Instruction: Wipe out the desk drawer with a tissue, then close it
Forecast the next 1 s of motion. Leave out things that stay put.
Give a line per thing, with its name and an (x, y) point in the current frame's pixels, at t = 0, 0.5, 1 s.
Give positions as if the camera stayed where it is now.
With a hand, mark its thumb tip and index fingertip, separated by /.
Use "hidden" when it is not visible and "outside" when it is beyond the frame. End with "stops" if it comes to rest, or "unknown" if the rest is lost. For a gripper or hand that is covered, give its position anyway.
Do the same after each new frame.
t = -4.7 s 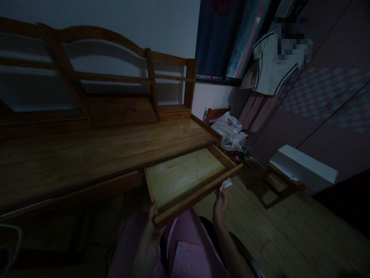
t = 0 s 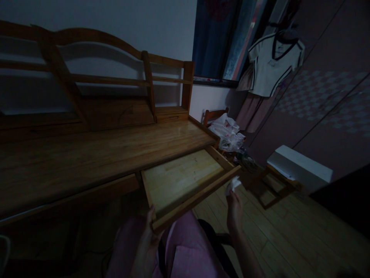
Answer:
white tissue: (234, 185) (236, 174) (235, 179)
right hand: (230, 191)/(227, 188) (229, 180)/(227, 175) (230, 185)/(227, 182)

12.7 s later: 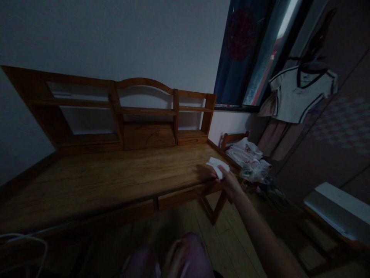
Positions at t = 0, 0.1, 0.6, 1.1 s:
white tissue: (217, 166) (209, 167) (197, 172) (196, 170)
left hand: (180, 243)/(181, 238) (187, 234)/(187, 234) (199, 176)/(199, 173) (190, 173)/(190, 174)
right hand: (218, 166)/(216, 167) (209, 166)/(207, 166) (204, 171)/(206, 162) (197, 170)/(197, 160)

